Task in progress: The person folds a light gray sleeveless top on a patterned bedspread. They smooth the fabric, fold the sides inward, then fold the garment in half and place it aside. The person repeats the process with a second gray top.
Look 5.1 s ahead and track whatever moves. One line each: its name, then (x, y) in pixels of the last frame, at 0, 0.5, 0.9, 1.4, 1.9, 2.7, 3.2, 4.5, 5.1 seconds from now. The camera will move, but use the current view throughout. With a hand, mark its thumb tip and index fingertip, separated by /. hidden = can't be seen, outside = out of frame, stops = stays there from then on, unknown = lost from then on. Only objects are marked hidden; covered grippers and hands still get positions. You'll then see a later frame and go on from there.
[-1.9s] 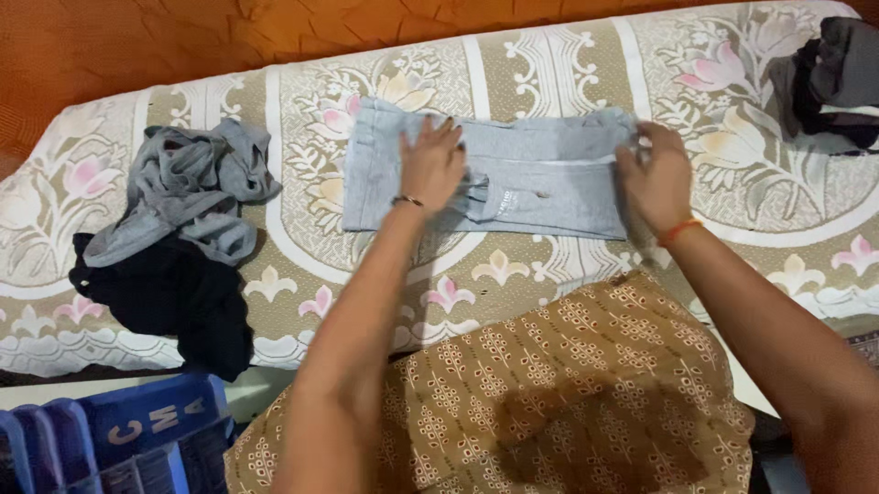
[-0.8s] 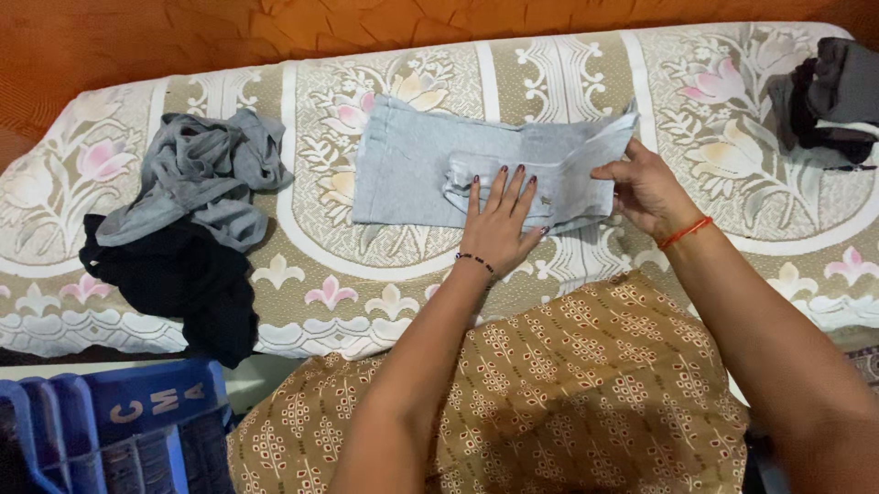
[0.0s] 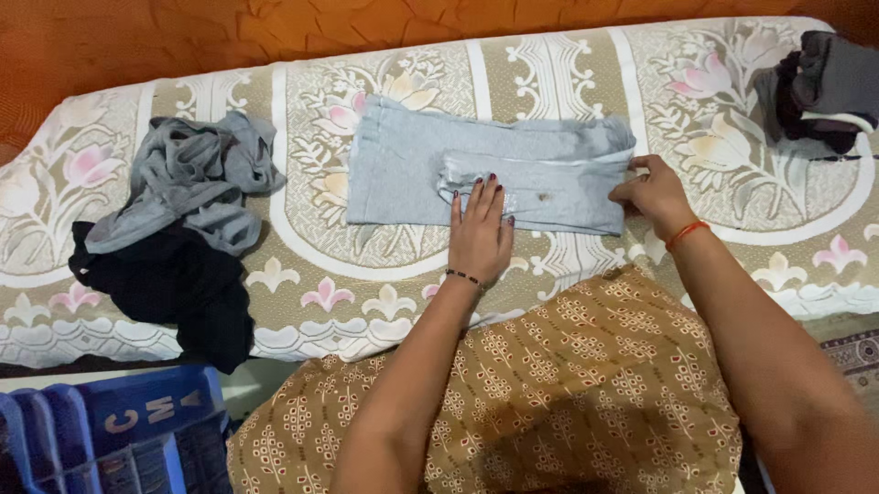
light gray sleeveless top: (492, 172) (492, 169) (489, 166) (489, 166) (488, 168) (486, 170) (487, 168) (473, 169) (441, 165)
left hand: (507, 221)/(498, 187) (497, 216)/(501, 192) (496, 214)/(500, 190) (499, 212)/(509, 191) (501, 209)/(506, 191) (501, 210)/(505, 192) (504, 208)/(510, 190) (535, 200)/(542, 168) (482, 144)/(486, 149)
right hand: (613, 191)/(629, 163) (557, 204)/(555, 186) (549, 205)/(549, 191) (559, 202)/(555, 183) (550, 209)/(546, 191) (567, 185)/(563, 182) (861, 375)/(862, 334) (552, 170)/(560, 142) (467, 157)/(474, 128)

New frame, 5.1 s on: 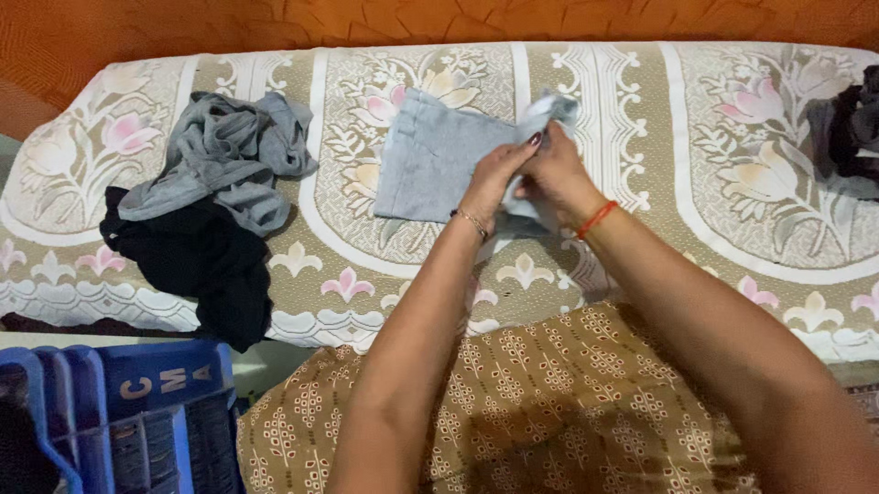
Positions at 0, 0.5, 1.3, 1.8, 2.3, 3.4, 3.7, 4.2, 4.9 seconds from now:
light gray sleeveless top: (481, 162) (451, 159) (446, 159) (502, 147) (523, 172) (506, 168) (507, 168) (506, 174) (496, 175)
left hand: (526, 144)/(526, 149) (414, 159)/(417, 146) (396, 174)/(388, 152) (548, 133)/(554, 110) (517, 174)/(487, 154) (416, 170)/(414, 159) (401, 171)/(406, 161) (516, 216)/(530, 180) (514, 243)/(499, 189)
right hand: (511, 157)/(520, 126) (481, 167)/(481, 131) (450, 208)/(460, 155) (581, 102)/(587, 77) (666, 162)/(676, 164) (539, 262)/(560, 225) (541, 267)/(538, 244) (561, 192)/(585, 136) (587, 183)/(598, 175)

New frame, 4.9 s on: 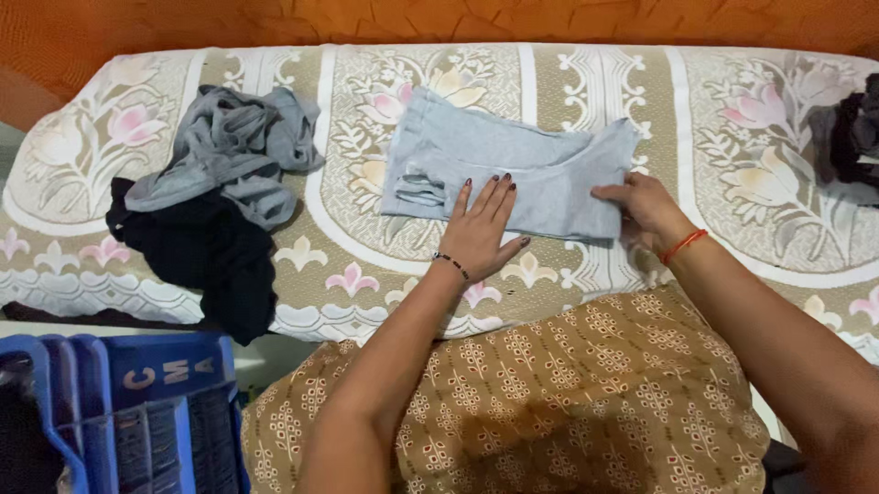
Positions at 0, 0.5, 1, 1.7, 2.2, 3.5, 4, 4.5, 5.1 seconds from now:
light gray sleeveless top: (508, 173) (428, 154) (421, 149) (435, 145) (459, 150) outside outside (779, 249) (810, 263)
gray sleeveless top: (233, 154) (233, 154) (233, 154) (233, 154) (233, 154) (233, 154) (233, 154) (233, 154) (241, 132)
left hand: (523, 240)/(511, 186) (454, 214)/(473, 205) (414, 172)/(397, 160) (448, 155)/(427, 109) (422, 159)/(381, 140) (687, 213)/(703, 183) (631, 213)/(635, 191) (410, 169)/(406, 149) (270, 176)/(258, 165)
right hand: (597, 184)/(608, 177) (455, 142)/(474, 116) (459, 154)/(455, 137) (444, 183)/(475, 124) (483, 163)/(520, 131) (807, 301)/(786, 293) (750, 267)/(801, 227) (722, 216)/(765, 179) (467, 295)/(465, 237)

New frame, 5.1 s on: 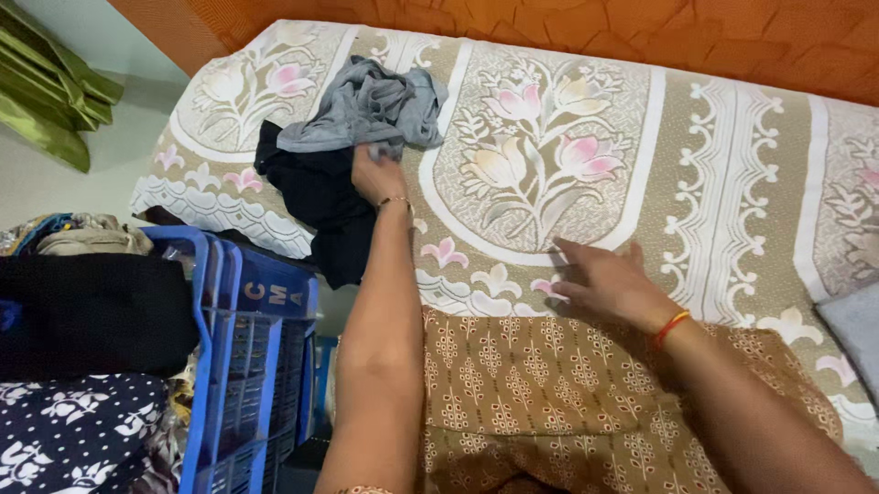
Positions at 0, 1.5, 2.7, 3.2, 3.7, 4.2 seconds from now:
gray sleeveless top: (371, 110) (670, 256) (561, 176) (556, 177) (585, 186) (593, 201)
left hand: (388, 150)/(381, 139) (515, 214)/(529, 204) (478, 200)/(450, 177) (470, 184)/(470, 181) (476, 195)/(467, 183) (552, 211)/(549, 199)
right hand: (550, 286)/(556, 236) (755, 207)/(706, 187) (622, 237)/(629, 213) (709, 194)/(705, 186) (564, 240)/(563, 214) (596, 204)/(600, 188)

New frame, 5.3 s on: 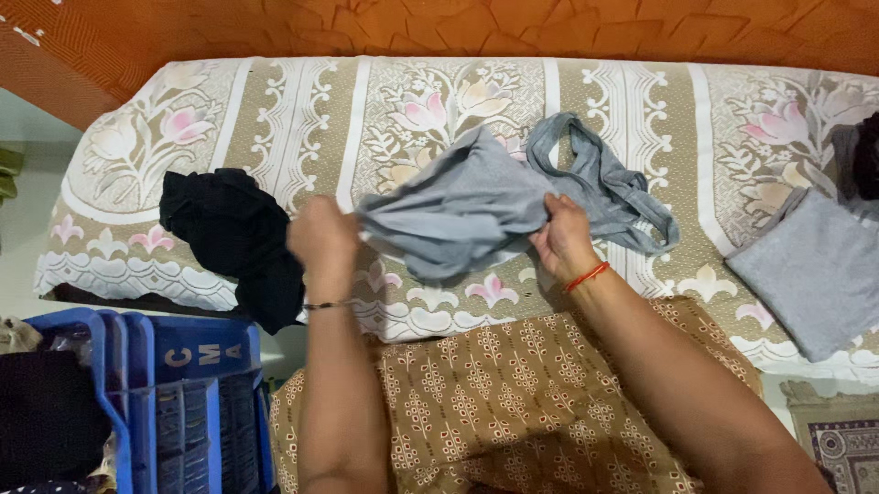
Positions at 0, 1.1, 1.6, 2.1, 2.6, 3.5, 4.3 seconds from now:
gray sleeveless top: (505, 199) (499, 203) (505, 215) (517, 208) (513, 236) (501, 240) (488, 221)
left hand: (359, 216)/(348, 218) (441, 197)/(433, 182) (445, 244)/(432, 206) (474, 214)/(460, 169) (459, 234)/(457, 214) (468, 206)/(483, 203) (449, 208)/(451, 182)
right hand: (547, 193)/(535, 192) (486, 228)/(479, 206) (591, 144)/(554, 143) (526, 212)/(509, 184) (554, 182)/(543, 167) (557, 203)/(544, 181) (483, 247)/(511, 225)

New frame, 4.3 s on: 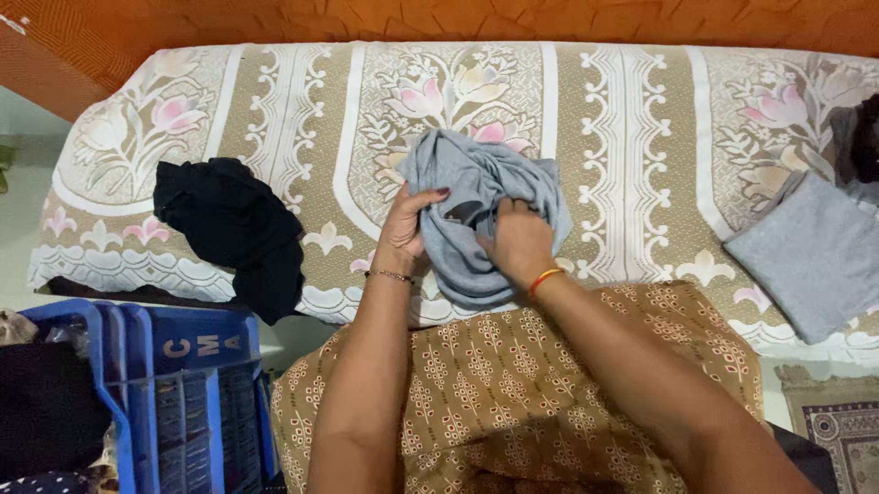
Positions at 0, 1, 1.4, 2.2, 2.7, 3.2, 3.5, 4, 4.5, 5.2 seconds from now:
gray sleeveless top: (483, 209) (452, 168) (436, 149) (484, 174) (466, 182) (447, 175) (510, 149) (579, 75) (537, 181) (540, 172)
left hand: (443, 196)/(445, 170) (294, 163)/(298, 140) (236, 193)/(235, 145) (377, 211)/(366, 147) (373, 214)/(366, 148) (337, 205)/(328, 136) (290, 130)/(283, 92) (355, 178)/(338, 152) (447, 211)/(426, 169) (387, 164)/(357, 150)
right hand: (478, 235)/(506, 212) (646, 114)/(655, 77) (754, 80)/(757, 56) (504, 173)/(503, 181) (467, 200)/(483, 180) (551, 127)/(561, 140) outside/(751, 17) (796, 78)/(798, 84) (621, 169)/(632, 148) (628, 125)/(639, 106)

